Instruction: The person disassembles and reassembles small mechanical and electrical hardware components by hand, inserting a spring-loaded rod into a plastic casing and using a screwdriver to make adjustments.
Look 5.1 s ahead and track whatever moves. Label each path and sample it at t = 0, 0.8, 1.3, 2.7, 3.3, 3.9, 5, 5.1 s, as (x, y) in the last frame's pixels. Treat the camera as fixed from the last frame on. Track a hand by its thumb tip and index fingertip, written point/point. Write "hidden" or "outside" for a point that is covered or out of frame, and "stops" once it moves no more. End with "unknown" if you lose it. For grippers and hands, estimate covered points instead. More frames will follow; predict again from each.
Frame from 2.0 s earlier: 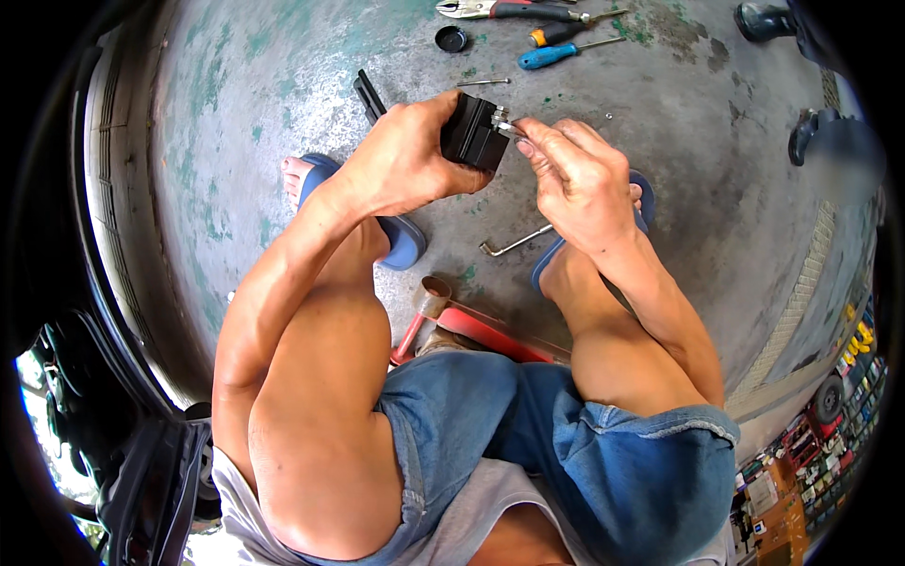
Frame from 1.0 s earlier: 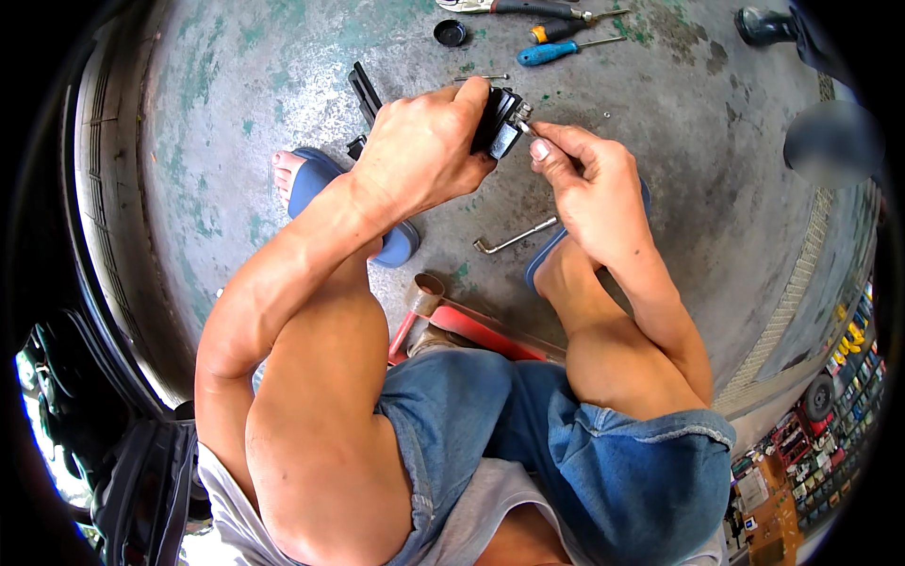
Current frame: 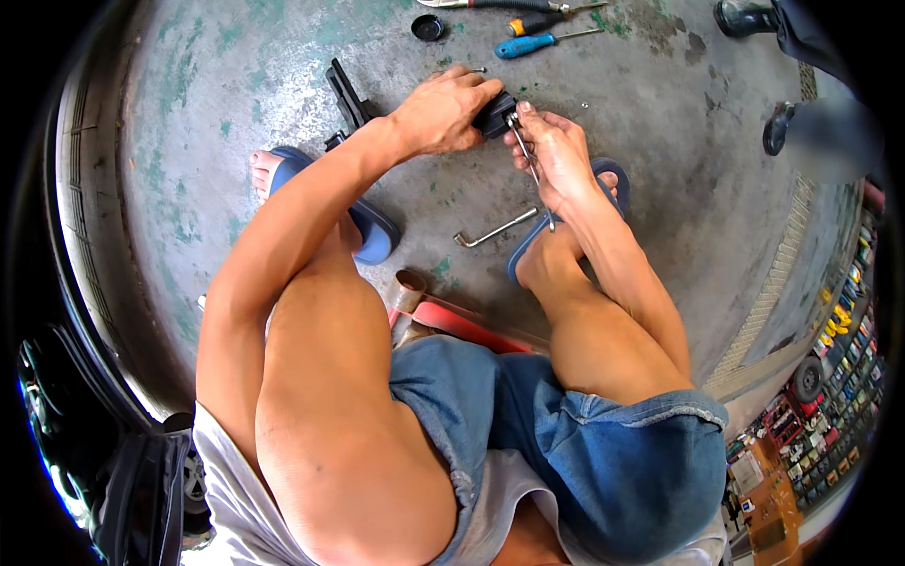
black plastic casing with metal fitting: (493, 113) (452, 38) (454, 52) (417, 37) (376, 54) (294, 34) (423, 10) (427, 11)
straight steel combination wrench: (533, 171) (484, 120) (481, 132) (431, 154) (395, 88) (310, 97) (414, 78) (418, 80)
L-shaped steel socket wrench: (498, 231) (498, 231) (498, 231) (498, 231) (498, 231) (498, 231) (460, 196) (467, 181)
left hand: (477, 133)/(491, 92) (428, 71)/(431, 78) (436, 53)/(480, 90) (413, 48)/(435, 76) (371, 63)/(402, 95) (284, 47)/(314, 75) (416, 17)/(433, 59) (419, 17)/(437, 59)
right hand: (520, 105)/(512, 126) (494, 51)/(485, 63) (492, 68)/(481, 80) (452, 61)/(445, 70) (406, 77)/(407, 89) (532, 11)/(533, 9) (489, 203)/(483, 192) (491, 187)/(486, 176)

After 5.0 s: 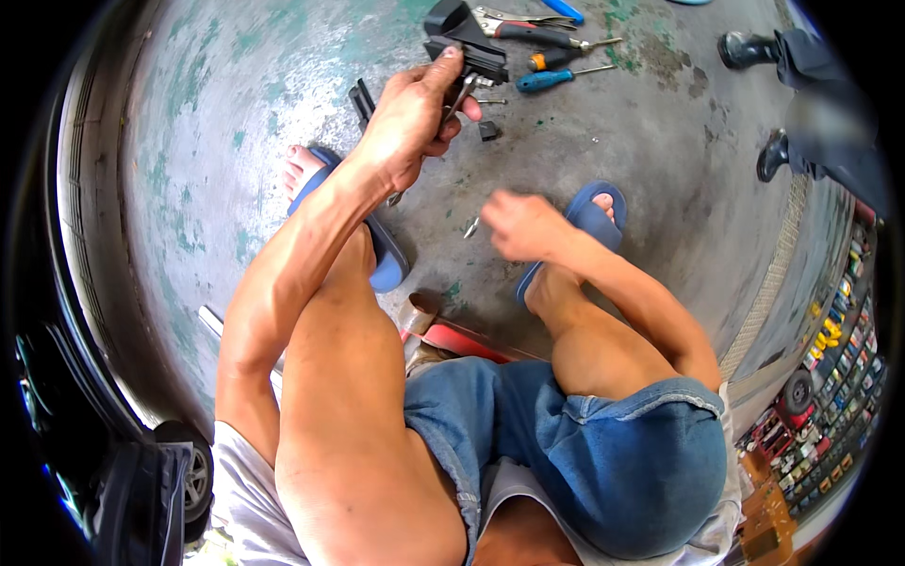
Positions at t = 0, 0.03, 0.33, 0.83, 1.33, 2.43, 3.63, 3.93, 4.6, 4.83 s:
black plastic casing with metal fitting: (465, 41) (469, 43) (503, 78) (509, 79) (511, 98) (536, 107) (528, 108) (523, 113) (520, 118) (531, 124)
straight steel combination wrench: (451, 109) (454, 111) (486, 127) (493, 119) (495, 136) (523, 141) (544, 149) (543, 153) stops
L-shaped steel socket wrench: (477, 222) (486, 208) (570, 121) (550, 122) (553, 138) (583, 133) (545, 95) (542, 95) (569, 120) (549, 102)
left hand: (459, 48)/(470, 91) (462, 49)/(473, 92) (501, 90)/(493, 118) (495, 122)/(498, 116) (495, 144)/(502, 145) (533, 153)/(535, 158) (545, 148)/(552, 153) (537, 149)/(541, 153) (529, 133)/(521, 130) (521, 147)/(521, 138)
right hand: (503, 229)/(497, 218) (505, 214)/(501, 203) (545, 56)/(530, 69) (524, 61)/(525, 75) (521, 77)/(531, 92) (545, 88)/(543, 97) (536, 116)/(527, 100) (532, 114)/(528, 105) (525, 117)/(517, 106) (524, 122)/(523, 114)

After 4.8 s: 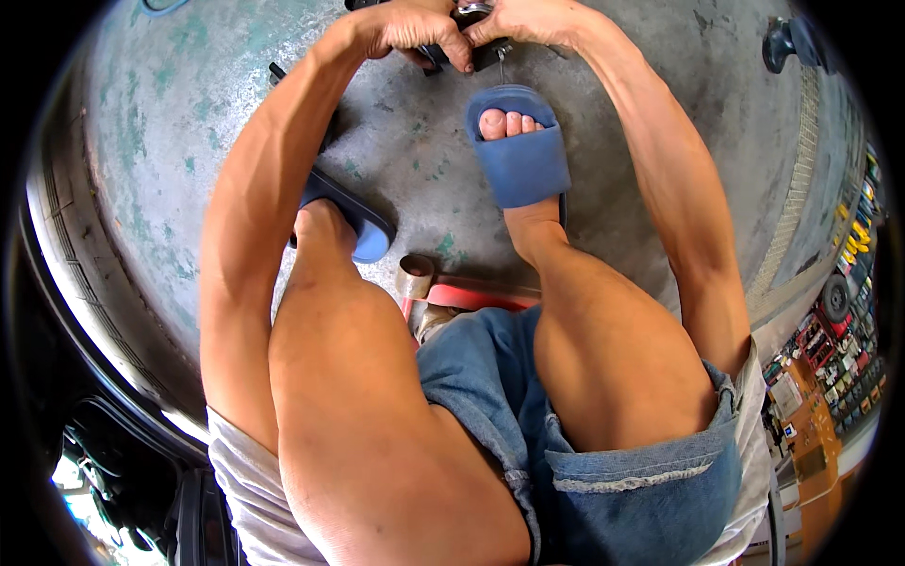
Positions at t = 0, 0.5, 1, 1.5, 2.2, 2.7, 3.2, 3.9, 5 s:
black plastic casing with metal fitting: (474, 42) (470, 46) (462, 47) (455, 47) (462, 55) (466, 54) (472, 57) (466, 57) (463, 55)
L-shaped steel socket wrench: (479, 11) (569, 86) (560, 81) (521, 47) (509, 48) (518, 49) (521, 51) (516, 53) (513, 51)
left hand: (468, 71)/(468, 62) (459, 66)/(485, 52) (447, 66)/(473, 56) (450, 67)/(464, 60) (451, 74)/(463, 66) (455, 75)/(474, 53) (457, 74)/(470, 57) (454, 77)/(469, 41) (447, 74)/(473, 37)
right hand: (464, 42)/(462, 34) (538, 41)/(530, 48) (528, 45)/(520, 59) (506, 42)/(500, 59) (504, 40)/(511, 47) (523, 57)/(523, 52) (522, 52)/(536, 64) (520, 63)/(526, 68) (517, 52)/(514, 46)

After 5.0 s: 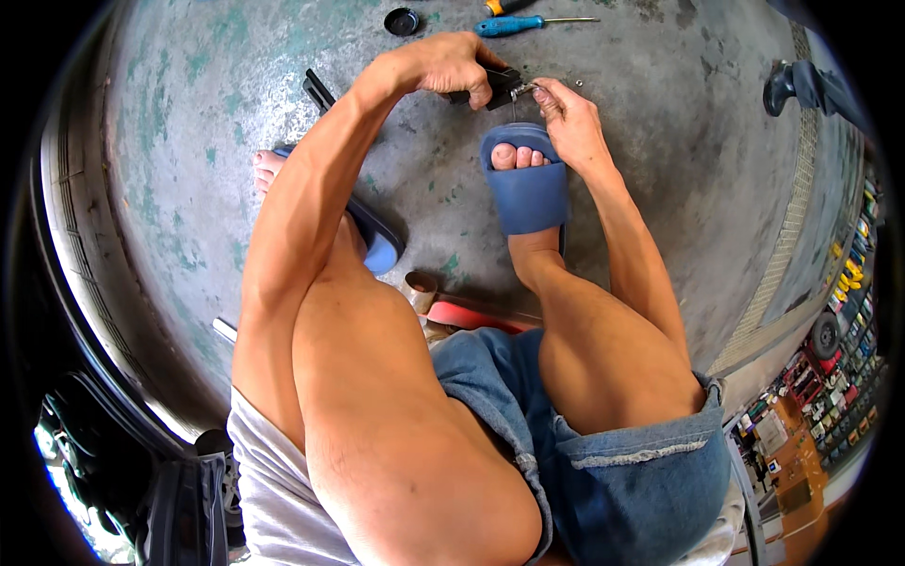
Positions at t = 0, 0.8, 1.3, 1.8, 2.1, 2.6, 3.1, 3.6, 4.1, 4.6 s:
black plastic casing with metal fitting: (491, 88) (495, 85) (491, 90) (501, 88) (502, 90) (501, 88) (504, 87) (505, 94) (509, 92) (493, 86)
right hand: (538, 89)/(535, 84) (541, 88)/(530, 86) (540, 86)/(540, 96) (545, 91)/(545, 109) (545, 94)/(543, 109) (543, 95)/(542, 110) (548, 91)/(549, 113) (543, 99)/(546, 110) (547, 97)/(548, 112) (536, 105)/(537, 114)

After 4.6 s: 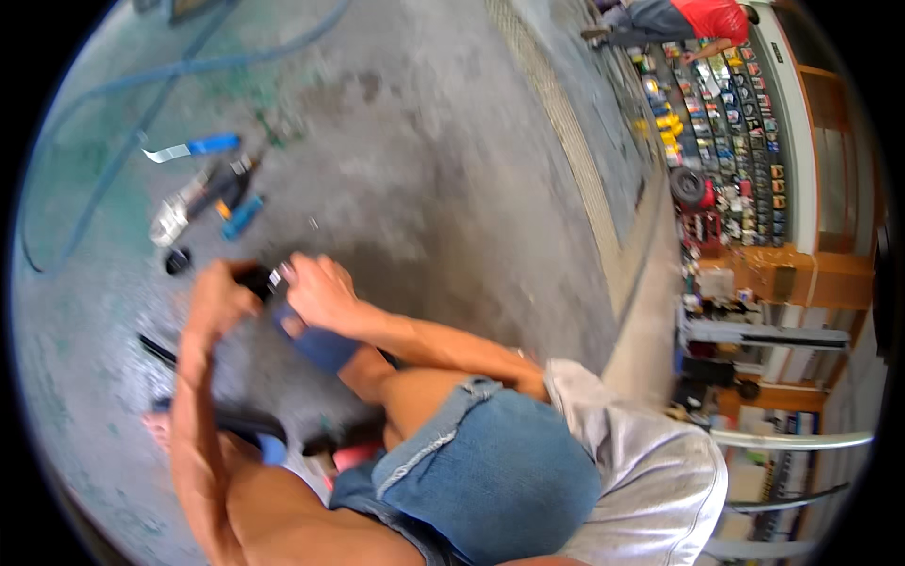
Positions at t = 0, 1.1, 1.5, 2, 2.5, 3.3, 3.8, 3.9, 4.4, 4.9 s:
black plastic casing with metal fitting: (254, 282) (238, 285) (191, 244) hidden (538, 7) (514, 182) (640, 171) (665, 135) (582, 96) (588, 85)
L-shaped steel socket wrench: (283, 273) (352, 228) (397, 267) stops
left hand: (255, 309)/(254, 272) (247, 299)/(247, 272) (208, 250)/(209, 220) unknown
right hand: (288, 274)/(296, 277) (337, 202)/(338, 198) (450, 146)/(440, 136) unknown

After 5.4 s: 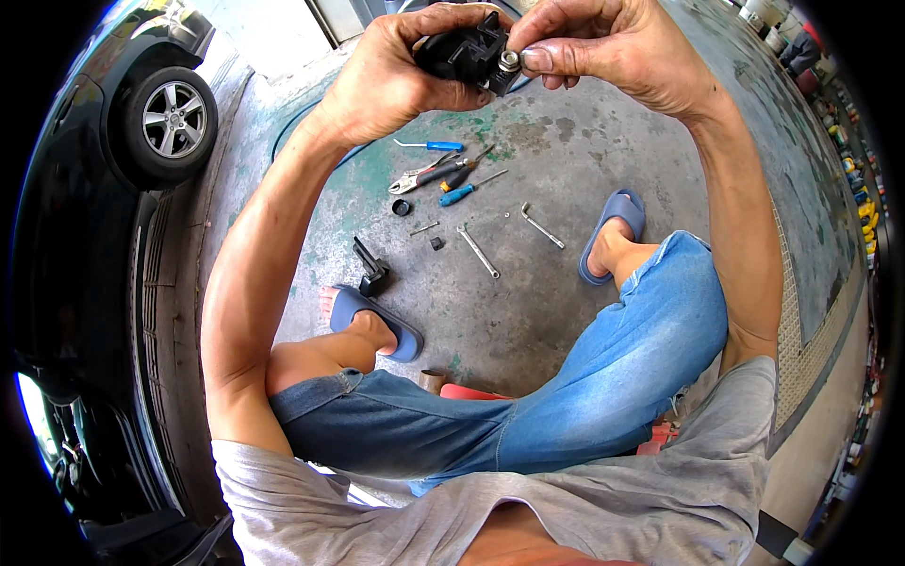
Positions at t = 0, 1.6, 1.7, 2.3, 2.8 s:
left hand: (487, 99)/(509, 38) (478, 113)/(490, 50) stops

